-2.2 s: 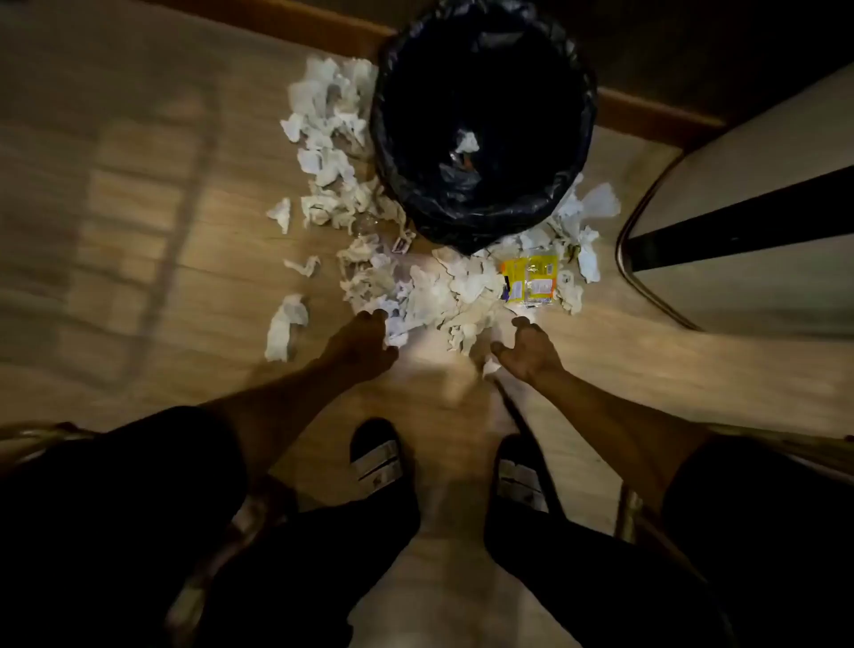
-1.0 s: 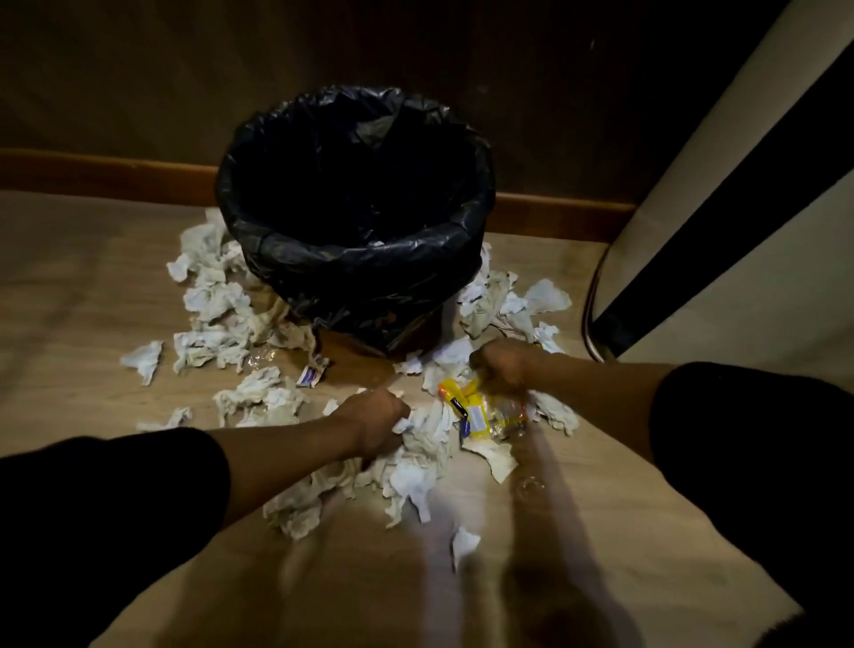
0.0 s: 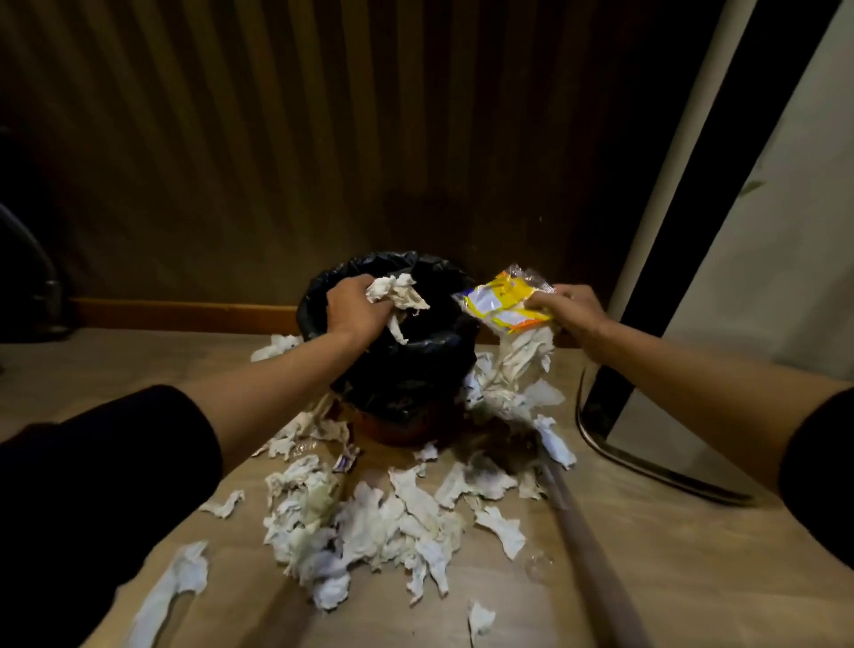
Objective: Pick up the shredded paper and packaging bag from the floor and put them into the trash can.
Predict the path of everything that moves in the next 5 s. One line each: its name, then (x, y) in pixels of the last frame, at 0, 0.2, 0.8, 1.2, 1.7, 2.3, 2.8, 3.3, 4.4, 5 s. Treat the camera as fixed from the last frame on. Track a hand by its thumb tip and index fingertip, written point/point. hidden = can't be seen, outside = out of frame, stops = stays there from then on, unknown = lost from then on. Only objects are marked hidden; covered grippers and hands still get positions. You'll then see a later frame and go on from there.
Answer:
yellow snack wrapper: (504, 301) (481, 242) (395, 338) stops
small wad of white tissue: (396, 294) (380, 306) hidden hidden hidden hidden hidden hidden hidden hidden
bunch of torn white tissue: hidden hidden hidden hidden hidden (481, 360) (492, 364) (500, 433) (538, 477) (524, 496)
tissue scraps with gold foil: (527, 401) (527, 401) (527, 401) (527, 401) (527, 401) (535, 409) (543, 417) (544, 419) (602, 479) (590, 493)
left hand: (389, 297)/(385, 291) (374, 307)/(360, 287) (356, 324)/(359, 313) (461, 401)/(457, 396) (470, 456)/(466, 438) (503, 391)/(487, 374) (509, 397)/(496, 394) (506, 453)/(481, 459) (518, 487)/(553, 460) (508, 583)/(541, 502)
right hand: (527, 303)/(537, 309) (492, 257)/(502, 268) (431, 278)/(430, 278) (520, 340)/(517, 344) (514, 403)/(511, 384) (534, 409)/(540, 422) (544, 427)/(542, 418) (551, 424)/(546, 411) (616, 489)/(606, 477) (596, 497)/(593, 491)

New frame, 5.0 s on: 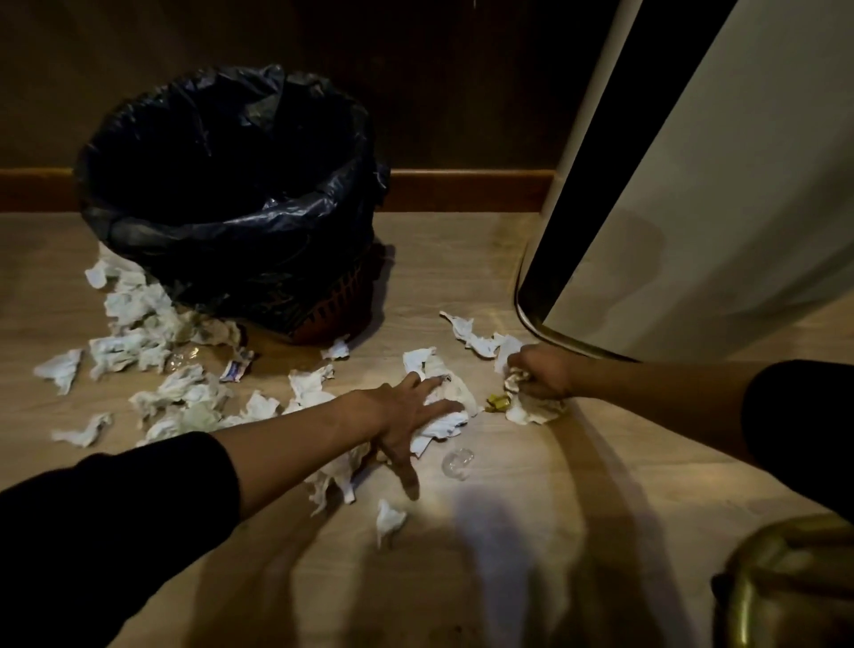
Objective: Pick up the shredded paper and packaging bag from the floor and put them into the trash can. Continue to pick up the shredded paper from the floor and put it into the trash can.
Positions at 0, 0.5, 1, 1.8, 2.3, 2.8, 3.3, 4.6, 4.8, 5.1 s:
bunch of torn white tissue: (438, 398) (377, 441) (317, 408) (293, 452) (320, 427) (331, 209) (93, 40) hidden hidden hidden
tissue scraps with gold foil: (518, 383) (478, 364) (444, 387) (384, 504) (409, 404) (457, 185) (174, 5) hidden hidden hidden
handful of crumpled white tissue: hidden hidden hidden hidden hidden hidden hidden hidden (389, 531) (367, 490)
left hand: (415, 491)/(461, 398) (372, 485)/(396, 427) (307, 421)/(323, 379) (288, 490)/(291, 435) (306, 449)/(314, 405) (311, 228)/(316, 196) (100, 46)/(70, 37) (368, 491)/(382, 474) (386, 558)/(405, 513) (369, 493)/(371, 486)
right hand: (524, 386)/(522, 379) (476, 368)/(467, 347) (435, 387)/(415, 368) (402, 485)/(360, 483) (426, 400)/(415, 378) (456, 202)/(470, 175) outside (471, 451)/(454, 427) (469, 476)/(442, 453) (439, 454)/(433, 454)

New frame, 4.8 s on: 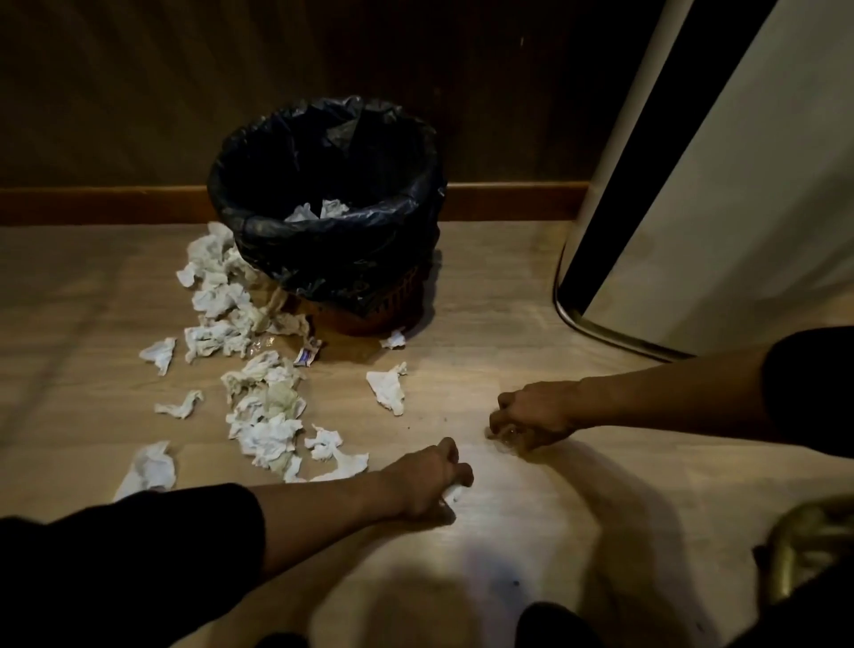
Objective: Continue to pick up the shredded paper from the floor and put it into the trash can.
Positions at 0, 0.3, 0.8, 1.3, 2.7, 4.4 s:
handful of crumpled white tissue: (451, 494) (431, 458) (387, 404) (286, 431) (161, 475) (234, 418)
handful of crumpled white tissue: hidden hidden (431, 351) (389, 350) (275, 443) (297, 393)
left hand: (450, 516)/(464, 480) (434, 460)/(434, 455) (386, 415)/(382, 401) (283, 440)/(284, 423) (163, 493)/(153, 430) (227, 444)/(249, 375)
right hand: (522, 447)/(496, 428) (493, 429)/(486, 431) (436, 353)/(442, 356) (404, 343)/(402, 344) (294, 470)/(302, 461) (315, 414)/(303, 346)

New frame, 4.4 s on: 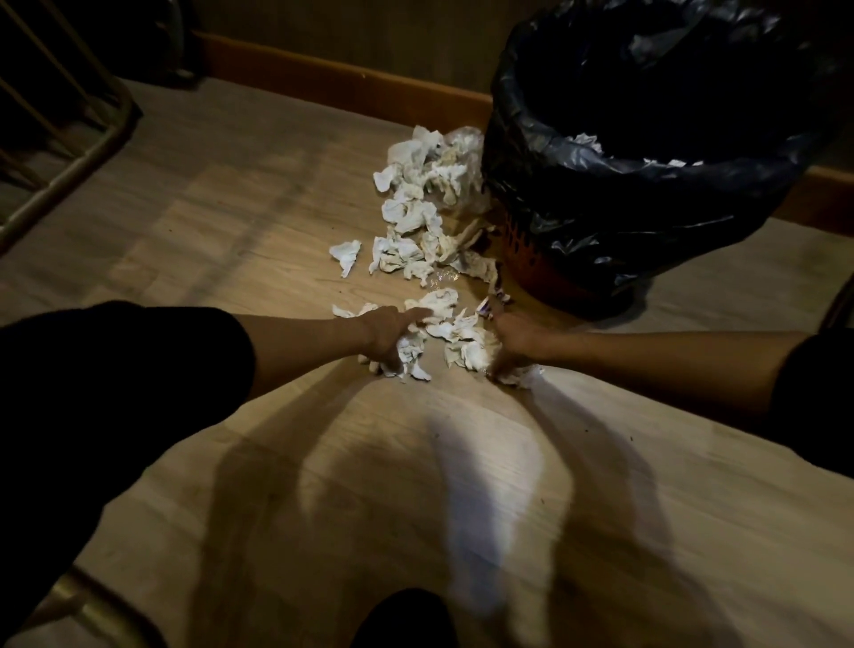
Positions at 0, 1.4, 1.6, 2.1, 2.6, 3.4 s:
handful of crumpled white tissue: (407, 347) (468, 9) outside hidden hidden hidden
handful of crumpled white tissue: (474, 345) (661, 42) outside hidden hidden hidden
left hand: (396, 372)/(430, 308) (487, 53)/outside outside outside (414, 236)/(413, 229) (359, 243)/(354, 229)
right hand: (489, 376)/(491, 296) (666, 79)/(669, 33) outside outside (552, 123)/(544, 128) (421, 156)/(421, 148)

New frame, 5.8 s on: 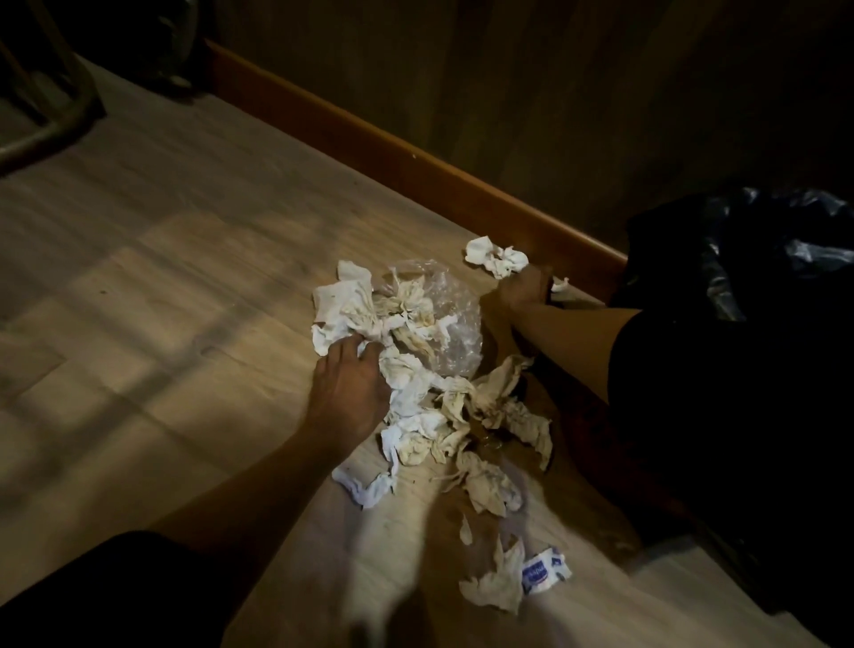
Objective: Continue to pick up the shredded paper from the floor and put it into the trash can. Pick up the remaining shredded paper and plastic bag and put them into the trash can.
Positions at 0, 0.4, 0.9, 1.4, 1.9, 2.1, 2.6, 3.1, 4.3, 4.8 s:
clump of white paper scraps: (404, 394) (404, 394) (404, 394) (445, 518) (458, 520) (436, 500) (376, 466) (372, 479) outside outside
paper scraps with small purple wrapper: (500, 414) (500, 414) (500, 414) (475, 477) (491, 514) (477, 509) (461, 431) (454, 441) outside outside
left hand: (380, 383)/(376, 345) (386, 377)/(377, 338) (380, 399)/(367, 376) (456, 566)/(455, 490) (449, 541)/(458, 486) (435, 513)/(447, 489) (353, 467)/(364, 441) (348, 521)/(348, 482) outside outside

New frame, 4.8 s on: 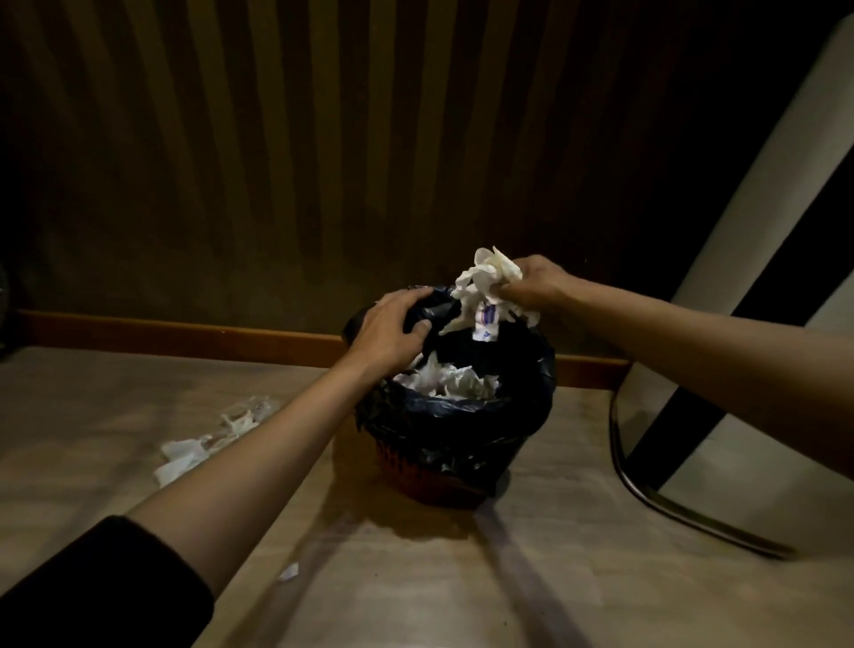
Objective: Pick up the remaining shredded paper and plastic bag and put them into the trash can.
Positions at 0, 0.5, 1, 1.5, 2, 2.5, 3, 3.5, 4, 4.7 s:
paper scraps with small purple wrapper: (487, 287) (437, 375) hidden hidden hidden hidden hidden hidden hidden hidden
crumpled white napkin: (183, 458) (183, 458) (183, 458) (146, 484) (159, 490) (135, 520) (178, 511) (172, 567) (160, 515) (352, 300)
clear plastic bag with tissue: (247, 418) (247, 418) (247, 418) (247, 418) (229, 438) (224, 446) (250, 435) (260, 425) (238, 405) (420, 298)
left hand: (428, 321)/(428, 286) (271, 371)/(277, 352) (165, 564)/(171, 538) (217, 515)/(193, 483) (233, 525)/(208, 499) (189, 544)/(175, 522) (262, 533)/(270, 482) (221, 575)/(227, 556) (209, 493)/(209, 483) (350, 306)/(349, 286)
right hand: (493, 290)/(498, 285) (364, 327)/(365, 318) (276, 496)/(271, 478) (286, 574)/(271, 567) (267, 452)/(248, 439) (237, 473)/(229, 434) (267, 439)/(265, 430) (282, 429)/(275, 418) (260, 412)/(257, 398) (425, 310)/(424, 296)

